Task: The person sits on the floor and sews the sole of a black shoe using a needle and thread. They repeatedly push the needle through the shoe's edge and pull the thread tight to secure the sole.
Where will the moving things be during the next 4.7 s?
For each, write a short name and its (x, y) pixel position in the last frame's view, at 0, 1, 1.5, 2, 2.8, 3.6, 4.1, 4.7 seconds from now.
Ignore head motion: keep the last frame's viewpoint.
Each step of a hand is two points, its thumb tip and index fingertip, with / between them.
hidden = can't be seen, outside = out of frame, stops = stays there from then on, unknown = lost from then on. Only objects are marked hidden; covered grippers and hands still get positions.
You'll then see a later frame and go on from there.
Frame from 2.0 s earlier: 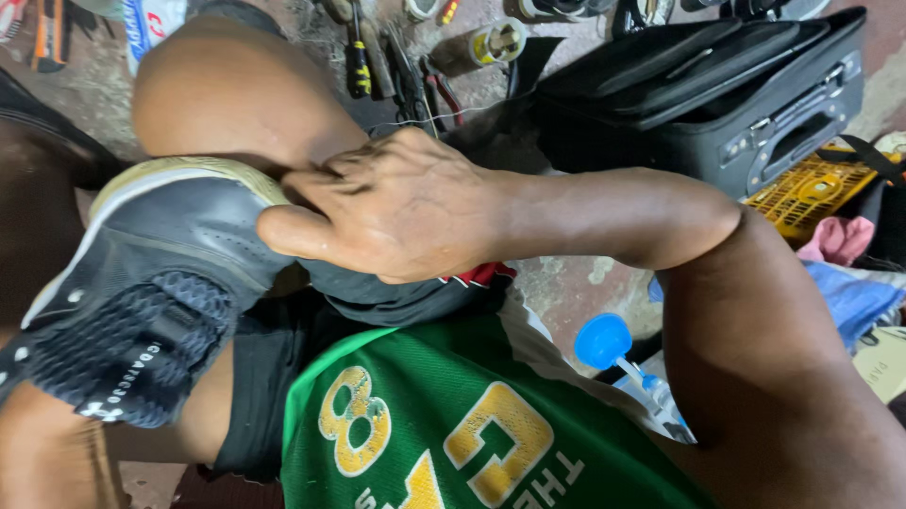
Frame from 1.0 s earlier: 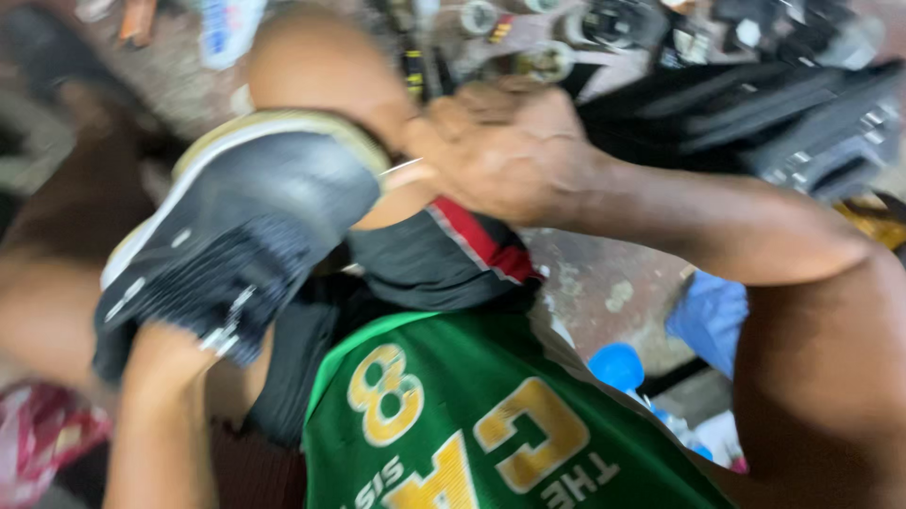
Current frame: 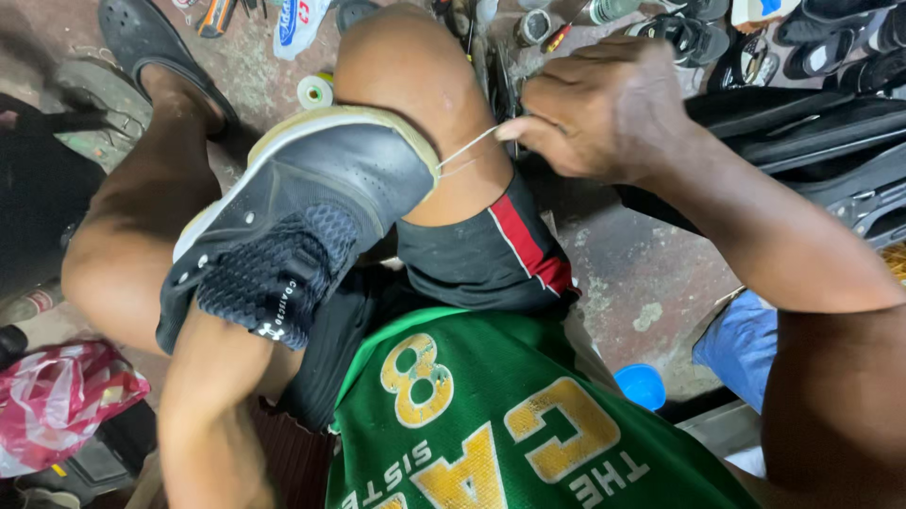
black sneaker with tan sole: (297, 215) (260, 227) (260, 227) (260, 227) (260, 227) (272, 222) (271, 220) (286, 228)
brass-handled stitching awl: (510, 126) (480, 178) (566, 149) (559, 170) hidden (471, 140) (456, 161) (466, 180)
white sewing thread: (464, 148) (461, 180) (460, 173) (464, 198) (519, 185) (464, 167) (425, 185) (219, 308)
left hand: (291, 279)/(296, 252) (443, 159)/(436, 152) (413, 164)/(400, 141) (472, 220)/(469, 101) (468, 218)/(412, 73) (214, 351)/(210, 321) (237, 325)/(220, 354) (82, 382)/(68, 422)
right hand: (499, 141)/(563, 118) (487, 222)/(489, 148) (513, 179)/(506, 143) (490, 188)/(499, 178) unknown

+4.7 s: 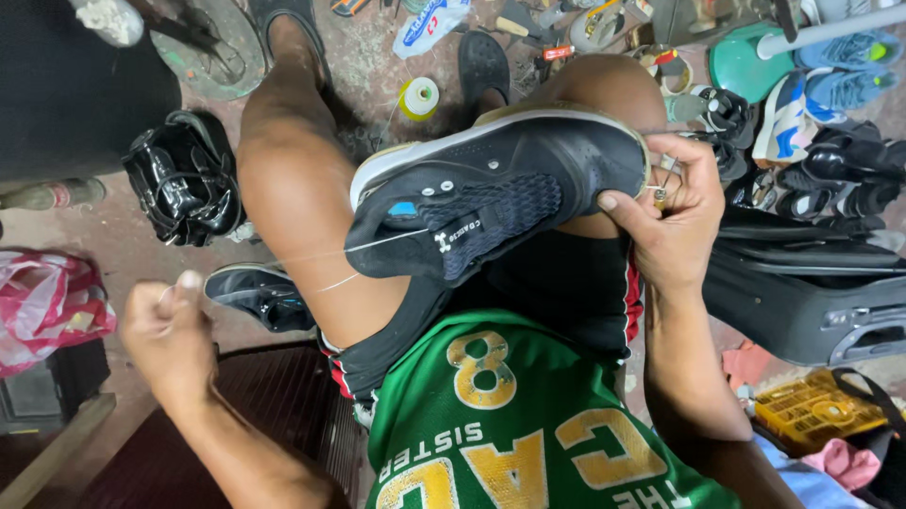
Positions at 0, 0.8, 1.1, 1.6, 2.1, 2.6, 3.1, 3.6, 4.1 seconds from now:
black sneaker with tan sole: (495, 191) (501, 175) (473, 187) (448, 203) (447, 197) (463, 195) (494, 183) (482, 174) (462, 178)
brass-handled stitching awl: (660, 197) (660, 179) (662, 190) (666, 207) hidden hidden hidden hidden (718, 170)
white sewing thread: (333, 252) (350, 280) (633, 195) (648, 204) (545, 229) (445, 253) (349, 276) hidden hidden
left hand: (188, 282)/(168, 315) (475, 237)/(458, 242) (471, 231)/(473, 220) (463, 222)/(454, 196) (476, 236)/(470, 218) (480, 238)/(466, 217) (469, 228)/(455, 203) (527, 246)/(493, 196) (473, 158)/(476, 164)
right hand: (602, 194)/(649, 148) (606, 187)/(647, 126) (645, 248)/(671, 151) (642, 220)/(653, 214) (690, 191)/(686, 205) (622, 154)/(634, 172) (669, 102)/(668, 133) (657, 131)/(664, 124) (758, 133)/(725, 136)

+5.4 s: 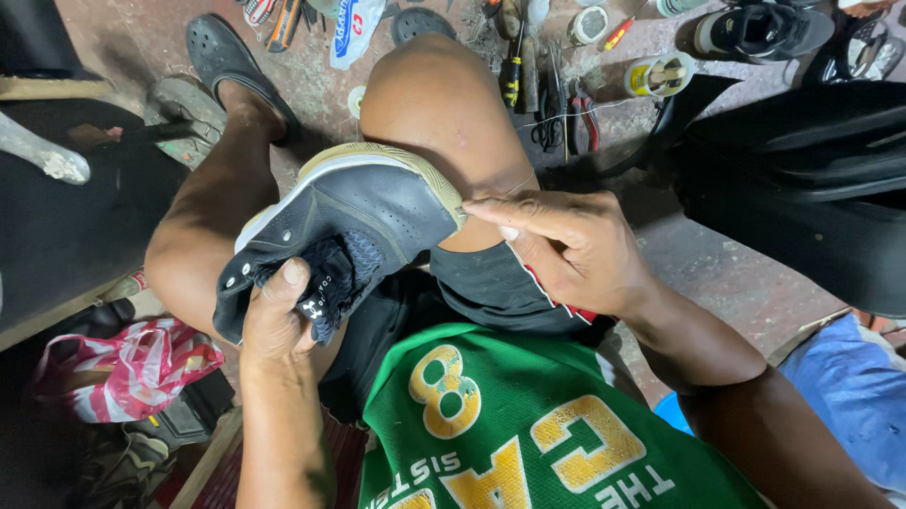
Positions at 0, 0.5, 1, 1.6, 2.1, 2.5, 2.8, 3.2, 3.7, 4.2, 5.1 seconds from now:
black sneaker with tan sole: (340, 233) (340, 230) (339, 234) (342, 235) (345, 231) (338, 237) (334, 231) (327, 247) (334, 240) (344, 238) (347, 232)
brass-handled stitching awl: (474, 212) (467, 206) (465, 206) (470, 213) (467, 221) (463, 219) (470, 223) (519, 220) (525, 212) (548, 216) (450, 236)
white sewing thread: hidden hidden hidden hidden (222, 353) (222, 353) (239, 346) (257, 339) (229, 343) (271, 339) hidden
left hand: (298, 266)/(313, 216) (312, 275)/(331, 202) (328, 284)/(342, 212) (329, 277)/(345, 207) (352, 267)/(376, 204) (350, 278)/(373, 210) (346, 259)/(365, 202) (208, 380)/(218, 363) (250, 370)/(242, 351) (299, 338)/(292, 331) (352, 275)/(361, 258)
right hand: (508, 228)/(477, 201) (515, 258)/(476, 202) (512, 247)/(472, 203) (523, 258)/(479, 209) (519, 249)/(480, 216) (501, 245)/(483, 214) (475, 219)/(486, 218) (496, 222)/(495, 216) (491, 215)/(485, 199) (516, 216)/(501, 205) (500, 246)/(473, 241)

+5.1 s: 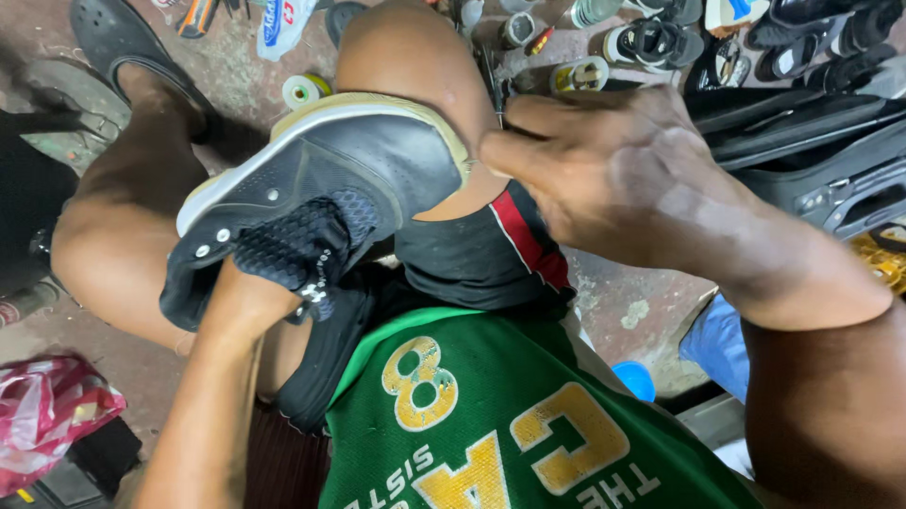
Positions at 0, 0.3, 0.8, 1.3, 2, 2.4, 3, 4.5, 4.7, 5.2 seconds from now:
black sneaker with tan sole: (311, 205) (302, 200) (311, 203) (312, 201) (307, 208) (305, 207) (303, 209) (289, 207) stops
brass-handled stitching awl: (478, 158) hidden hidden hidden hidden hidden (493, 142) (576, 171) (625, 176) hidden
white sewing thread: hidden hidden hidden hidden hidden hidden (475, 149) (513, 154) (540, 156) (485, 162)
left hand: (319, 254)/(328, 235) (318, 248)/(331, 228) (321, 233)/(340, 217) (321, 217)/(339, 210) (318, 256)/(327, 228) (321, 264)/(327, 231) (308, 264)/(315, 231) (443, 166)/(430, 122) (473, 184)/(477, 98) (508, 210)/(468, 89)
right hand: (532, 166)/(506, 160) (523, 163)/(474, 130) (486, 181)/(474, 162) (480, 187)/(481, 177) (491, 166)/(495, 148) (482, 172)/(491, 151) (485, 166)/(554, 136) (527, 190)/(536, 196) (567, 192)/(579, 184) (586, 66)/(594, 58)

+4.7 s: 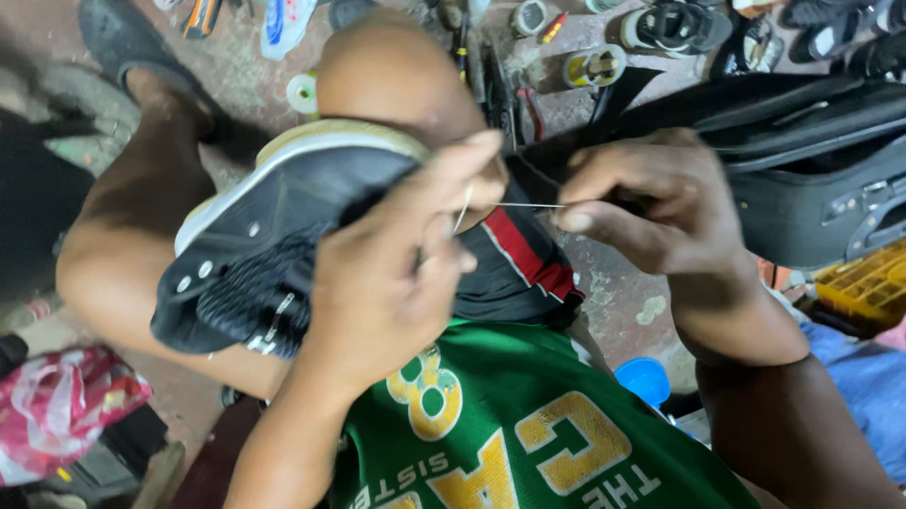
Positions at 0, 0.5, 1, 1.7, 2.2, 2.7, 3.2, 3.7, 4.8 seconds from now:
black sneaker with tan sole: (276, 233) (276, 233) (276, 233) (276, 233) (300, 223) (301, 224) (303, 220) (309, 224) (302, 229)
brass-handled stitching awl: (623, 202) hidden hidden (551, 175) (501, 175) (493, 163) (497, 175) (536, 198) (474, 200)
white sewing thread: (517, 205) (490, 184) (491, 212) (498, 185) (485, 168) (144, 378) (483, 171) (480, 191) (169, 366)
left hand: (457, 216)/(456, 133) (499, 236)/(444, 126) (506, 242)/(440, 99) (209, 346)/(219, 329) (269, 320)/(248, 368) (34, 426)/(46, 459) (274, 327)/(259, 313) (298, 281)/(294, 267) (295, 287)/(296, 259)
right hand: (561, 218)/(575, 208) (588, 75)/(596, 66) outside (521, 208)/(511, 129) (433, 205)/(449, 128) (434, 196)/(452, 115) (432, 206)/(451, 127) (493, 242)/(491, 100) (422, 176)/(448, 196)

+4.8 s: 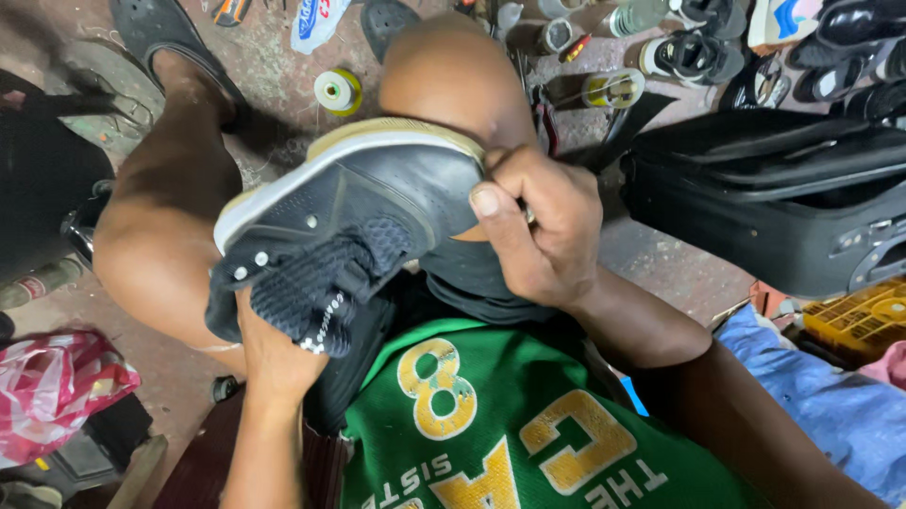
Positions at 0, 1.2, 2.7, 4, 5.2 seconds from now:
black sneaker with tan sole: (347, 226) (369, 218) (356, 211) (346, 229) (318, 242)
brass-handled stitching awl: (527, 213) (582, 213) (531, 192) (539, 196) (561, 187)
white sewing thread: (215, 348) hidden hidden (311, 317) (249, 370)
left hand: (335, 281)/(338, 254) (349, 263)/(343, 193) (371, 270)/(382, 178) (261, 330)/(283, 309) (185, 409)/(205, 404)
right hand: (482, 188)/(501, 207) (589, 213)/(564, 193) (587, 241)/(539, 194) (521, 195)/(525, 188) (531, 198)/(514, 173)

